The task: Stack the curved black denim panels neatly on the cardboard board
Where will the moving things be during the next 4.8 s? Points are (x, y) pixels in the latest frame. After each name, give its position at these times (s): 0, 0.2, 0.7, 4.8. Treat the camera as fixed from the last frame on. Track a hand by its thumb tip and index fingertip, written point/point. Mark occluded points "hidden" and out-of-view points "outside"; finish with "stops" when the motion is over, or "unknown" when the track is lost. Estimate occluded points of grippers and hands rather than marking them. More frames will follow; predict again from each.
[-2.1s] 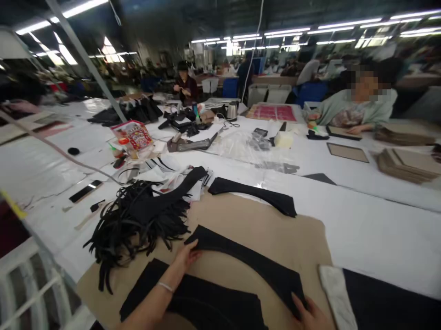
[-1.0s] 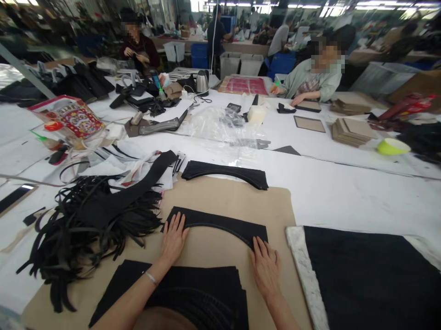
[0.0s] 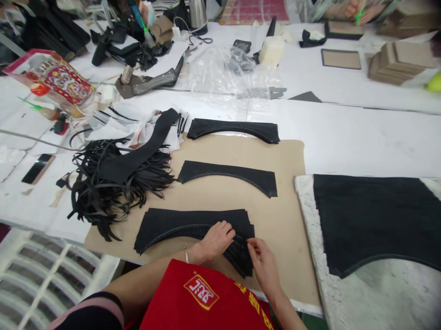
curved black denim panel: (196, 218) (195, 218) (195, 218) (227, 177)
left hand: (232, 240)/(232, 237) (231, 237)/(232, 236) (231, 232)/(234, 233) (187, 175)/(185, 176)
right hand: (251, 245)/(247, 243) (244, 259)/(238, 248) (245, 263)/(239, 248) (272, 179)/(273, 185)

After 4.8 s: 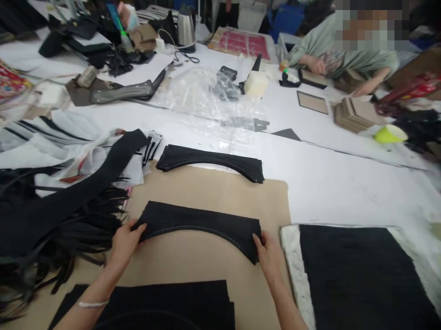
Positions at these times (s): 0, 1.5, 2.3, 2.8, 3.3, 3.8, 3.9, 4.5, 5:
left hand: (146, 224)/(144, 222) (182, 232)/(191, 223) (189, 236)/(198, 225) (190, 238)/(197, 227) (190, 238)/(196, 225) (193, 232)/(196, 223) (193, 232)/(197, 222) (194, 232)/(197, 222) outside/(195, 329)
right hand: (256, 234)/(257, 239) (256, 235)/(257, 239) (196, 210)/(199, 206) (195, 209)/(199, 205) (196, 208)/(199, 204) (218, 237)/(212, 227) (226, 240)/(221, 228) (242, 253)/(239, 239) outside/(204, 326)

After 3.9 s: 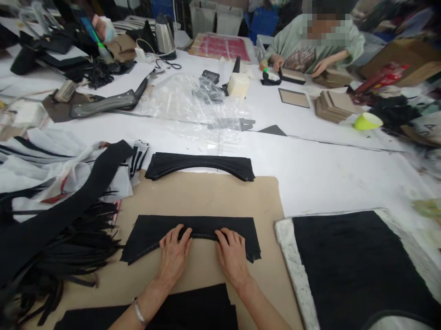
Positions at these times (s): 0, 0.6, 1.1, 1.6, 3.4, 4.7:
curved black denim panel: (155, 307) (155, 307) (153, 310) (153, 314) (192, 285) (198, 236)
left hand: (188, 239)/(192, 229) (189, 239)/(191, 228) outside outside (87, 313)/(87, 309) (132, 246)/(129, 247)
right hand: (221, 243)/(216, 231) (238, 255)/(234, 240) outside outside (253, 296)/(253, 284) (254, 247)/(258, 253)

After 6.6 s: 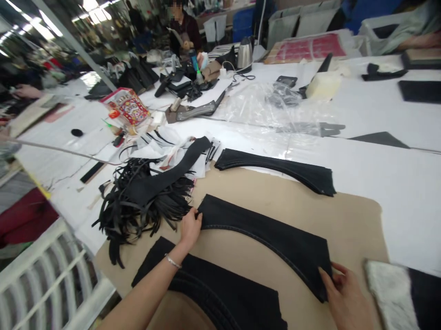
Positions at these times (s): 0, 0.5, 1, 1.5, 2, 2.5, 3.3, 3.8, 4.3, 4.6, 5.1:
curved black denim panel: (214, 273) (214, 273) (214, 273) (214, 273) (207, 279) (211, 287) (240, 284) (243, 293) (253, 233) stops
left hand: (199, 214)/(198, 214) (198, 214)/(197, 209) (224, 229)/(227, 222) outside/(239, 328) (237, 323)/(238, 325) (233, 326)/(241, 324) (173, 253)/(170, 248) (179, 250)/(174, 250) (199, 221)/(194, 220) (201, 221)/(195, 223) (200, 221)/(196, 223)
right hand: (321, 267)/(329, 265) (322, 271)/(321, 264) (324, 277)/(317, 266) outside outside (280, 329)/(265, 320) unknown

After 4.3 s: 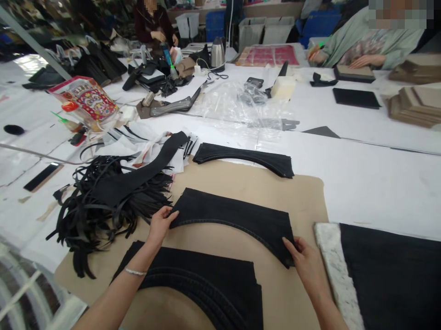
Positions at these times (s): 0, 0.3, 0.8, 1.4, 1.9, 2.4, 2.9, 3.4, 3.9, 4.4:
left hand: (180, 212)/(175, 212) (182, 212)/(177, 215) (182, 213)/(178, 216) (179, 213)/(174, 217) (180, 214)/(175, 216) (180, 214)/(176, 215) (192, 217)/(196, 208) (196, 219)/(200, 211) (221, 270)/(223, 263) (230, 306)/(230, 302)
right hand: (286, 239)/(285, 240) (285, 237)/(286, 240) (289, 240)/(289, 245) (284, 237)/(287, 242) (290, 238)/(290, 238) (290, 236)/(294, 235) (289, 238)/(290, 235) (279, 242)/(279, 233) (256, 292)/(252, 288) outside/(257, 325)

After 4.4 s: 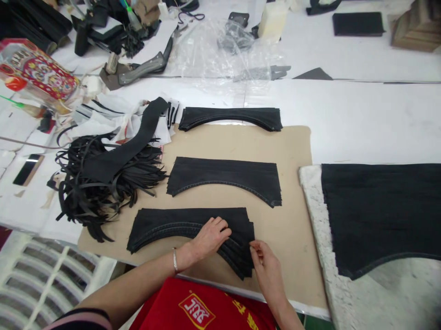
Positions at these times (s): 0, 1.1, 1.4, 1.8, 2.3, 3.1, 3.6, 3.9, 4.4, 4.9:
left hand: (228, 238)/(228, 236) (234, 246)/(235, 245) (235, 245)/(236, 244) (235, 247)/(234, 247) (237, 247)/(237, 245) (239, 246)/(243, 239) (233, 248)/(239, 238) (233, 248)/(238, 239) (233, 241)/(236, 239) (224, 221)/(218, 227)
right hand: (254, 247)/(250, 246) (250, 266)/(243, 258) (248, 268)/(242, 256) (247, 268)/(241, 255) (245, 269)/(241, 256) (251, 265)/(250, 253) (251, 252)/(253, 245) (249, 247)/(250, 249) (252, 235)/(250, 239) (240, 240)/(240, 231)

